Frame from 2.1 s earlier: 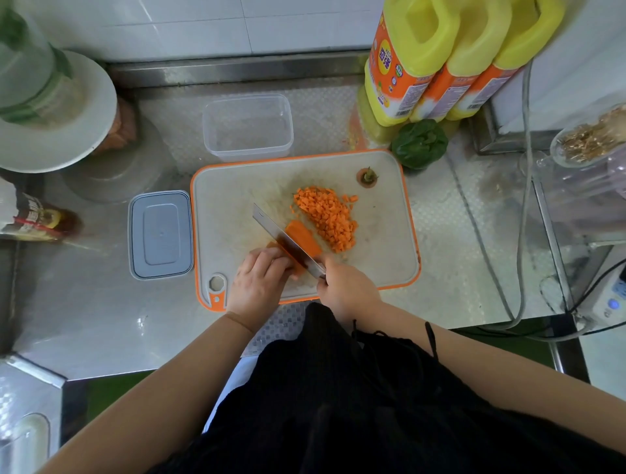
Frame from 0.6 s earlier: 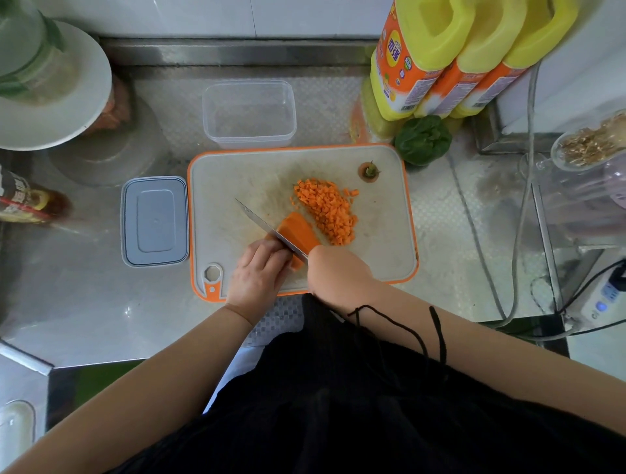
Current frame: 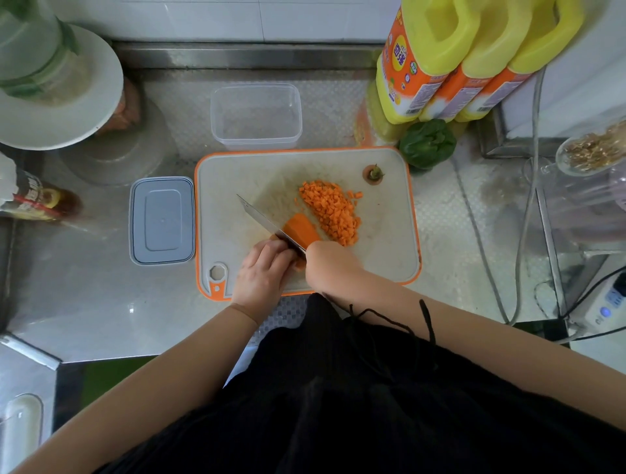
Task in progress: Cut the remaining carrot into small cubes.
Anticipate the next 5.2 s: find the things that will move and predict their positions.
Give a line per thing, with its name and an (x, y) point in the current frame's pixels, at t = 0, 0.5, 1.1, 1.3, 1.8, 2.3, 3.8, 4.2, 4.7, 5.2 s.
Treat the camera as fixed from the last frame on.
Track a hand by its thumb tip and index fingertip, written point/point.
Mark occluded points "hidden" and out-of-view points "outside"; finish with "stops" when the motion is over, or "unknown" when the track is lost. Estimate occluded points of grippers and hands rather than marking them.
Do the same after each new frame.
steel kitchen knife: (276, 229) (285, 239) (286, 236) (286, 239) (280, 234) (277, 229) (286, 241) (281, 237) (277, 236) (278, 232)
right hand: (315, 263)/(313, 269) (334, 279)/(325, 282) (319, 269)/(324, 273) (324, 276)/(327, 276) (332, 274)/(328, 279) (320, 264)/(319, 272) (322, 280)/(328, 282) (330, 278)/(323, 281) (324, 272)/(317, 276) (316, 274)/(314, 278)

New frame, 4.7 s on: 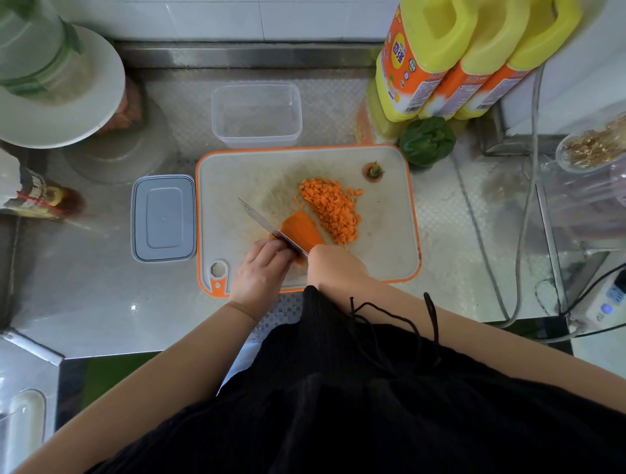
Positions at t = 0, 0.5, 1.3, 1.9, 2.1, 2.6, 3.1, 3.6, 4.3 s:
steel kitchen knife: (277, 233) (277, 229) (287, 238) (294, 251) (298, 258) (293, 251) (288, 237) (288, 227) (290, 229)
rounded carrot chunk: (297, 260) (297, 262) (297, 261) (293, 259) (295, 261) (297, 260) (290, 253) (295, 246) (294, 252)
left hand: (288, 255)/(290, 250) (287, 258)/(289, 250) (290, 253)/(293, 250) (270, 254)/(280, 240) (269, 260)/(282, 242) (278, 246)/(281, 229) (284, 261)/(275, 244) (285, 246)/(282, 241) (289, 244)/(280, 239)
right hand: (323, 269)/(317, 273) (316, 271)/(313, 275) (321, 276)/(321, 279) (310, 282)/(320, 268) (312, 282)/(322, 266) (311, 272)/(323, 270) (318, 265)/(325, 272) (316, 255)/(324, 264) (315, 259)/(326, 269)

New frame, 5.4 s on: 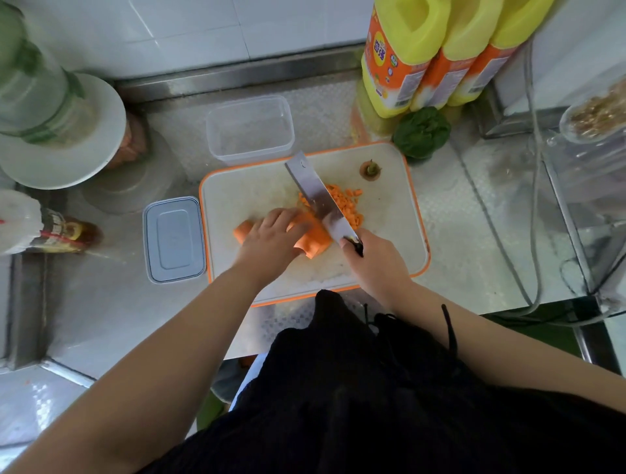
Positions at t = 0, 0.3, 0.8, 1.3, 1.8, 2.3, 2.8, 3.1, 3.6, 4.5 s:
steel kitchen knife: (321, 198) (333, 197) (338, 198) (330, 206) (326, 209) (325, 211) (321, 215) (323, 213) (341, 202) (342, 204)
stack of carrot slices: hidden hidden (343, 244) (309, 277) (295, 288) stops
left hand: (298, 258)/(303, 229) (295, 262)/(307, 233) (302, 241)/(305, 230) (256, 283)/(266, 274) (280, 272)/(284, 248) (279, 272)/(289, 254) (263, 280)/(271, 267) (276, 252)/(275, 248) (293, 263)/(312, 239) (300, 254)/(300, 229)
right hand: (343, 239)/(355, 251) (353, 237)/(369, 253) (358, 239)/(373, 253) (354, 245)/(368, 260) (349, 247)/(363, 261) (351, 248)/(367, 263) (348, 251)/(363, 266) (348, 250)/(363, 265) (362, 243)/(377, 260) (362, 244)/(378, 261)

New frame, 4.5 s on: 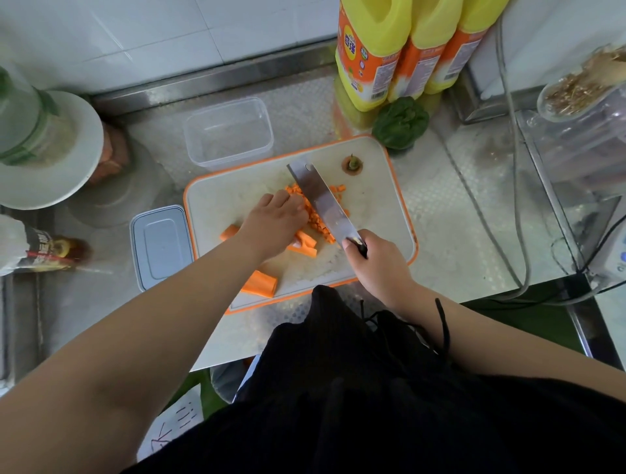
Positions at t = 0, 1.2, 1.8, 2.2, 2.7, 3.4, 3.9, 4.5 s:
steel kitchen knife: (323, 201) (318, 206) (315, 211) (305, 233) (300, 240) (297, 243) (297, 232) (290, 240)
bunch of carrot slices and sticks: (301, 242) (307, 255) (305, 259) stops
left hand: (288, 254)/(286, 229) (301, 260)/(305, 237) (286, 273)/(298, 249) (295, 263)/(294, 262) (298, 260)/(296, 259) stops
right hand: (347, 239)/(363, 256) (344, 243)/(361, 259) (343, 245)/(360, 259) (335, 252)/(352, 262) (331, 258)/(343, 266) (333, 263)/(339, 266) (324, 255)/(339, 263) (339, 261)/(337, 268)

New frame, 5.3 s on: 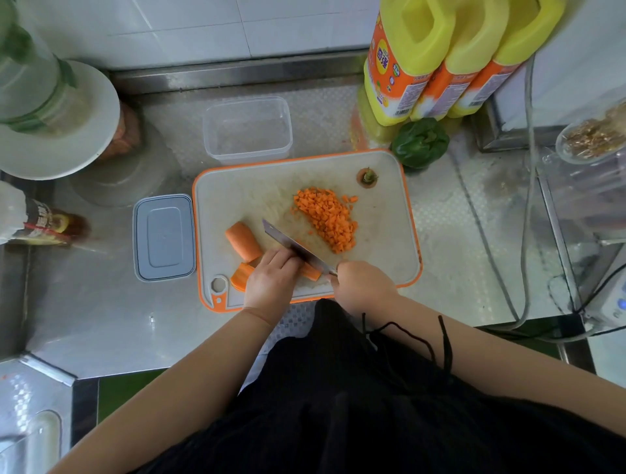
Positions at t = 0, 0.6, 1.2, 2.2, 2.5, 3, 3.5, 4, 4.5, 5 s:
steel kitchen knife: (298, 248) (301, 238) (295, 250) (294, 251) (289, 252) (293, 247) (294, 256) (295, 248) (295, 258) (291, 261)
bunch of carrot slices and sticks: (307, 269) (307, 270) (306, 268) (305, 263) (305, 255) (302, 271) (306, 254) (291, 270) (307, 253) (306, 255)
left hand: (293, 270)/(298, 264) (293, 266)/(298, 265) (289, 269)/(296, 263) (282, 266)/(291, 262) (282, 267)/(289, 264) (283, 270)/(288, 266) (279, 272)/(285, 266) (282, 268)/(285, 266) (277, 269)/(281, 267) (276, 274)/(281, 267)
right hand: (330, 274)/(339, 284) (323, 267)/(339, 279) (337, 279)/(340, 290) (328, 278)/(338, 289) (330, 282)/(331, 291) (318, 272)/(336, 286) (322, 280)/(336, 292) (318, 275)/(334, 285) (324, 279)/(341, 293) (318, 286)/(332, 299)

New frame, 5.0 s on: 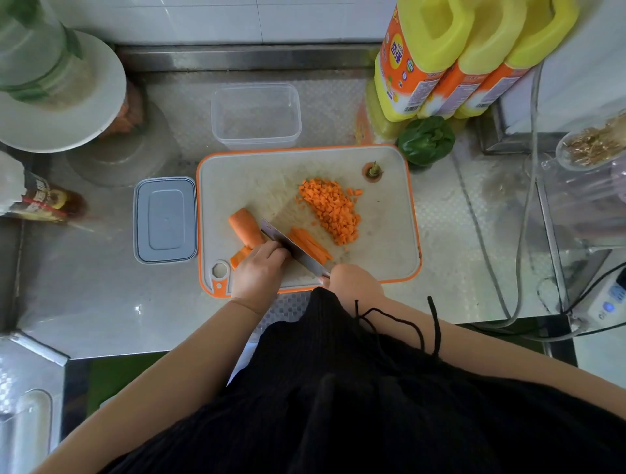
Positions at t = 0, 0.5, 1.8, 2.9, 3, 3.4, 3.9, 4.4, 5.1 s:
steel kitchen knife: (294, 250) (305, 243) (320, 234) (347, 207) (346, 208) (344, 211) (344, 213) (331, 226) (324, 226)
bunch of carrot slices and sticks: (309, 245) hidden (316, 250) (313, 251) (315, 251) (319, 249) (322, 246) (307, 235) (307, 235)
left hand: (277, 263)/(283, 256) (283, 263)/(290, 256) (294, 203)/(293, 190) (281, 249)/(309, 234) (284, 253)/(306, 235) (301, 256)/(305, 236) (317, 250)/(304, 240) (310, 248)/(289, 235) (304, 247)/(297, 242)
right hand: (320, 276)/(332, 290) (326, 267)/(340, 282) (354, 266)/(362, 254) (370, 250)/(378, 245) (369, 252)/(376, 246) (369, 254)/(376, 248) (368, 256)/(376, 250) (358, 260)/(363, 256) (351, 257)/(356, 258)

